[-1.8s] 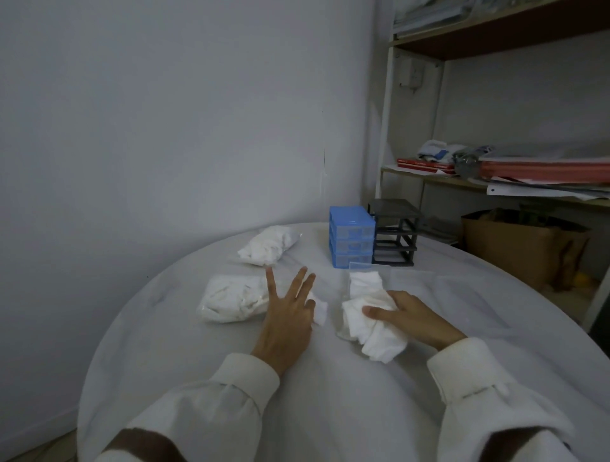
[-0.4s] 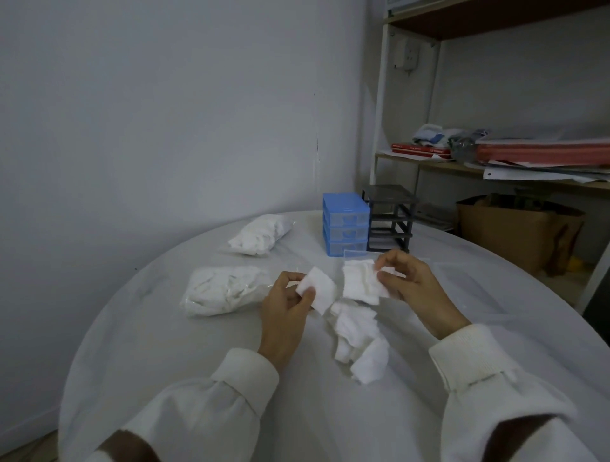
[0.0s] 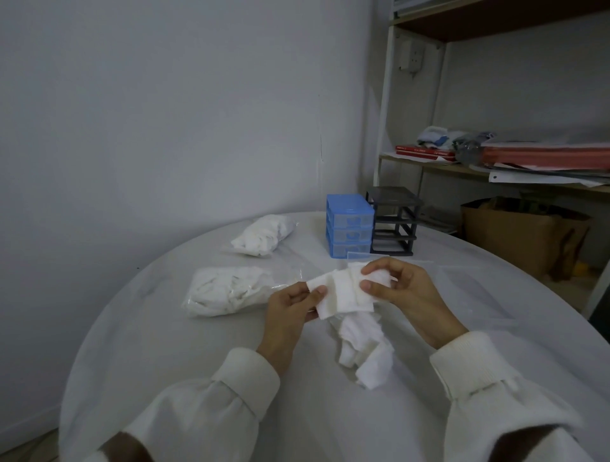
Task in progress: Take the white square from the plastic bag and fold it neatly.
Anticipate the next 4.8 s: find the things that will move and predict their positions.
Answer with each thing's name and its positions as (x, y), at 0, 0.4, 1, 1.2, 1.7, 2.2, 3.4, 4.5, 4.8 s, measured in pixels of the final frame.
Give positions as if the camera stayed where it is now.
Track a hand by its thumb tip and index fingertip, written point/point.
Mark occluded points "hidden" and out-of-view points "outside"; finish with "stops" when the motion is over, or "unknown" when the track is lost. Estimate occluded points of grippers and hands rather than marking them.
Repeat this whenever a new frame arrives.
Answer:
white cotton square: (324, 294) (324, 306) (329, 301) (330, 300) (334, 296) (326, 300) (336, 294) (318, 290) (303, 288)
white cotton square: (360, 288) (349, 297) (349, 299) (350, 300) (370, 288) (351, 281) (337, 293) hidden hidden
left hand: (323, 288)/(327, 284) (327, 292)/(337, 291) (321, 284)/(336, 290) (327, 280)/(340, 288) (326, 290)/(332, 286) (325, 288)/(329, 285) (321, 291)/(327, 286) (311, 284)/(310, 290) (295, 282)/(297, 285)
right hand: (362, 286)/(363, 275) (350, 293)/(352, 283) (346, 296)/(348, 285) (347, 295)/(348, 285) (368, 281)/(373, 274) (359, 279)/(365, 275) (340, 287)/(351, 290) (346, 322)/(341, 294) (349, 324)/(348, 305)

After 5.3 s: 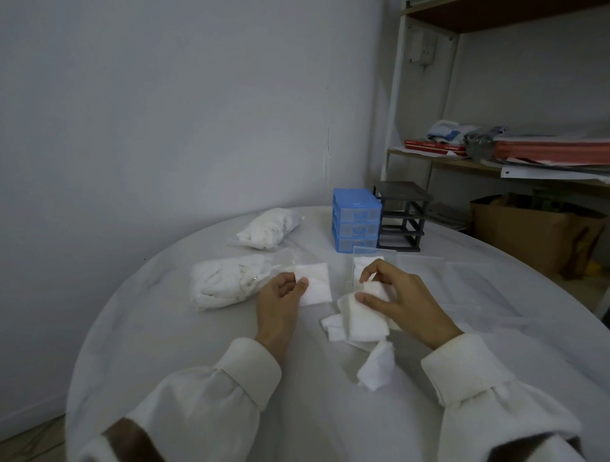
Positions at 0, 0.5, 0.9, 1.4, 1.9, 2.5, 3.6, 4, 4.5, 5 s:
white cotton square: (314, 284) (315, 284) (315, 284) (319, 286) (327, 280) (348, 290) (345, 281) (338, 291) (324, 286) (323, 291)
white cotton square: (368, 307) (358, 295) (368, 277) (369, 276) (347, 290) (349, 290) (345, 281) (338, 291) hidden hidden
white cotton square: hidden hidden (363, 295) (361, 330) (361, 330) (361, 330) (361, 330) (361, 330) (362, 326) (363, 316)
left hand: (305, 276)/(305, 282) (307, 276)/(306, 285) (307, 276)/(307, 287) (311, 278)/(311, 286) (329, 287)/(335, 283) (332, 274)/(344, 277) (341, 287)/(343, 282) (328, 275)/(332, 279) (315, 272)/(316, 276) (314, 275)/(315, 282)
right hand: (353, 292)/(361, 283) (360, 298)/(358, 271) (376, 264)/(377, 263) (377, 268)/(379, 271) (345, 287)/(357, 270) (347, 288)/(362, 262) (343, 292)/(346, 276) (338, 307)/(346, 296) (365, 301)/(366, 294) (363, 299)/(369, 299)

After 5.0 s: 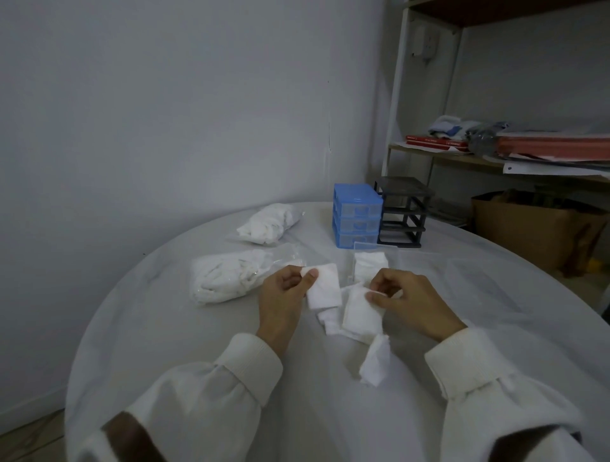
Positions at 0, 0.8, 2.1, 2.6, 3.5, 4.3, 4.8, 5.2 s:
white cotton square: (323, 286) (330, 288) (335, 285) (353, 297) (344, 283) (342, 288) (377, 260) (393, 233)
white cotton square: (363, 311) (350, 303) (354, 297) (356, 299) (344, 283) (342, 288) hidden hidden
left hand: (315, 270)/(315, 277) (333, 282)/(340, 286) (334, 282)/(343, 278) (350, 291)/(349, 280) (333, 280)/(325, 276) (336, 289)/(338, 271) (324, 289)/(339, 276) (341, 253)/(357, 253)
right hand: (363, 294)/(370, 294) (349, 285)/(353, 281) (351, 280)/(355, 277) (349, 282)/(356, 278) (349, 285)/(346, 272) (347, 291)/(346, 270) (386, 261)/(394, 247) (402, 231)/(403, 220)

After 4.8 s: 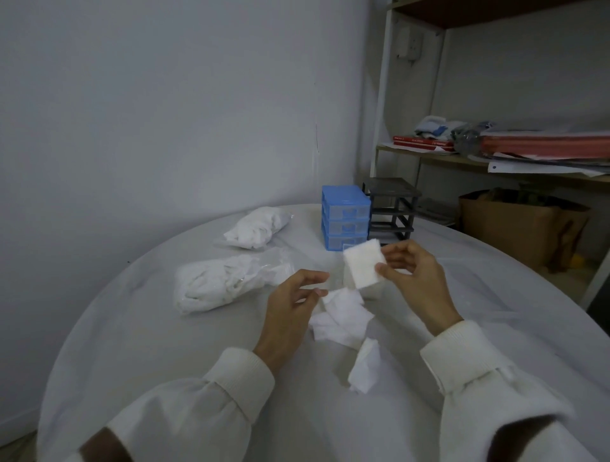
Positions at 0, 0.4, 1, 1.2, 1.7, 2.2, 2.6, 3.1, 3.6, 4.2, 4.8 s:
white cotton square: (365, 263) (381, 234) (365, 249) (361, 256) stops
white cotton square: (325, 326) (325, 326) (325, 326) (325, 326) (325, 326) (325, 326) (325, 326) (325, 326) (321, 323) (309, 291) (304, 293)
white cotton square: (348, 311) (348, 311) (348, 311) (348, 311) (348, 311) (348, 311) (348, 311) (347, 315) (347, 325) (348, 299) (318, 308)
left hand: (312, 294)/(328, 280) (330, 257)/(345, 256) (344, 266)/(349, 262) (347, 266)/(355, 250) (345, 261)/(354, 249) (348, 265)/(360, 250) (339, 256)/(351, 246) (324, 315)/(331, 300) (322, 317)/(328, 312) (305, 291)/(305, 274) (306, 305)/(317, 286)
right hand: (374, 263)/(382, 249) (390, 232)/(391, 221) (370, 239)/(361, 231) (363, 248)/(357, 244) (367, 245)/(363, 249) (368, 249)/(364, 252) (372, 250)/(364, 250) (346, 306)/(342, 290) (340, 315)/(344, 306) (350, 287)/(359, 284) (328, 295)/(334, 300)

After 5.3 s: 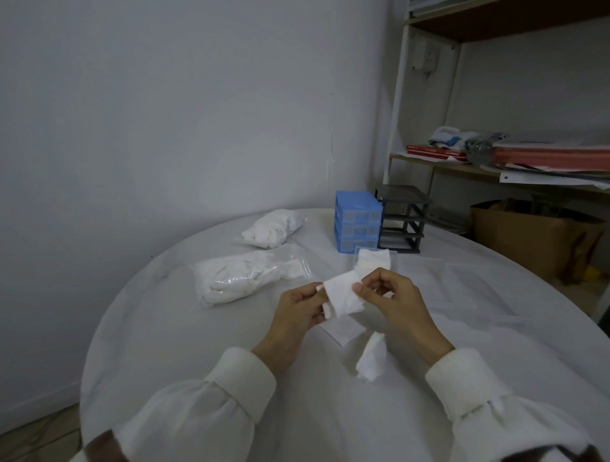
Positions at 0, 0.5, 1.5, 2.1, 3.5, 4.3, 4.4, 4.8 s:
white cotton square: (327, 305) (338, 296) (305, 285) (314, 293) (314, 293) (315, 293) (339, 302) (343, 301)
white cotton square: (344, 331) (344, 331) (341, 326) (351, 302) (315, 293) hidden hidden hidden
white cotton square: hidden hidden (336, 306) hidden (349, 310) (340, 302) stops
left hand: (330, 287)/(341, 285) (327, 284)/(342, 278) (299, 275)/(305, 274) (313, 283)/(317, 280) (310, 281)/(315, 283) (322, 285)/(335, 284) (325, 282)/(339, 283) (338, 288)/(347, 287)
right hand: (352, 283)/(360, 289) (348, 289)/(356, 295) (347, 327)/(354, 325) (359, 302)/(355, 287) (361, 319)/(356, 311) (344, 296)/(350, 285) (344, 295)/(351, 285) (345, 294)/(357, 285)

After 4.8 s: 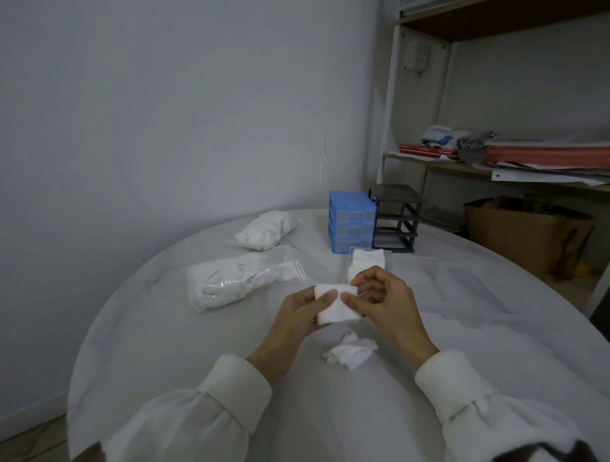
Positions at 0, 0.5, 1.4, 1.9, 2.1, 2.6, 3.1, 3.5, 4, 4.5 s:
white cotton square: (337, 303) (348, 297) (369, 273) (368, 278) (367, 278) (367, 278) (367, 278) hidden hidden hidden
white cotton square: (337, 303) (348, 297) hidden hidden hidden hidden hidden hidden hidden hidden
crumpled white cotton square: (350, 351) (350, 351) (350, 351) (350, 351) (350, 351) (350, 351) (353, 348) (355, 308) (356, 291) (358, 288)
left hand: (333, 290)/(341, 288) (336, 290)/(339, 289) (355, 261)/(358, 256) (355, 270)/(356, 264) (356, 269)/(357, 264) (336, 290)/(349, 285) (345, 338)/(342, 323) (347, 295)/(343, 284) stops
right hand: (339, 295)/(352, 286) (359, 289)/(364, 286) (378, 268)/(382, 264) (378, 273)/(375, 274) (380, 270)/(376, 271) (366, 307)/(368, 306) (360, 332)/(367, 336) (360, 307)/(375, 297) (357, 285)/(364, 275) (368, 271)/(372, 274)

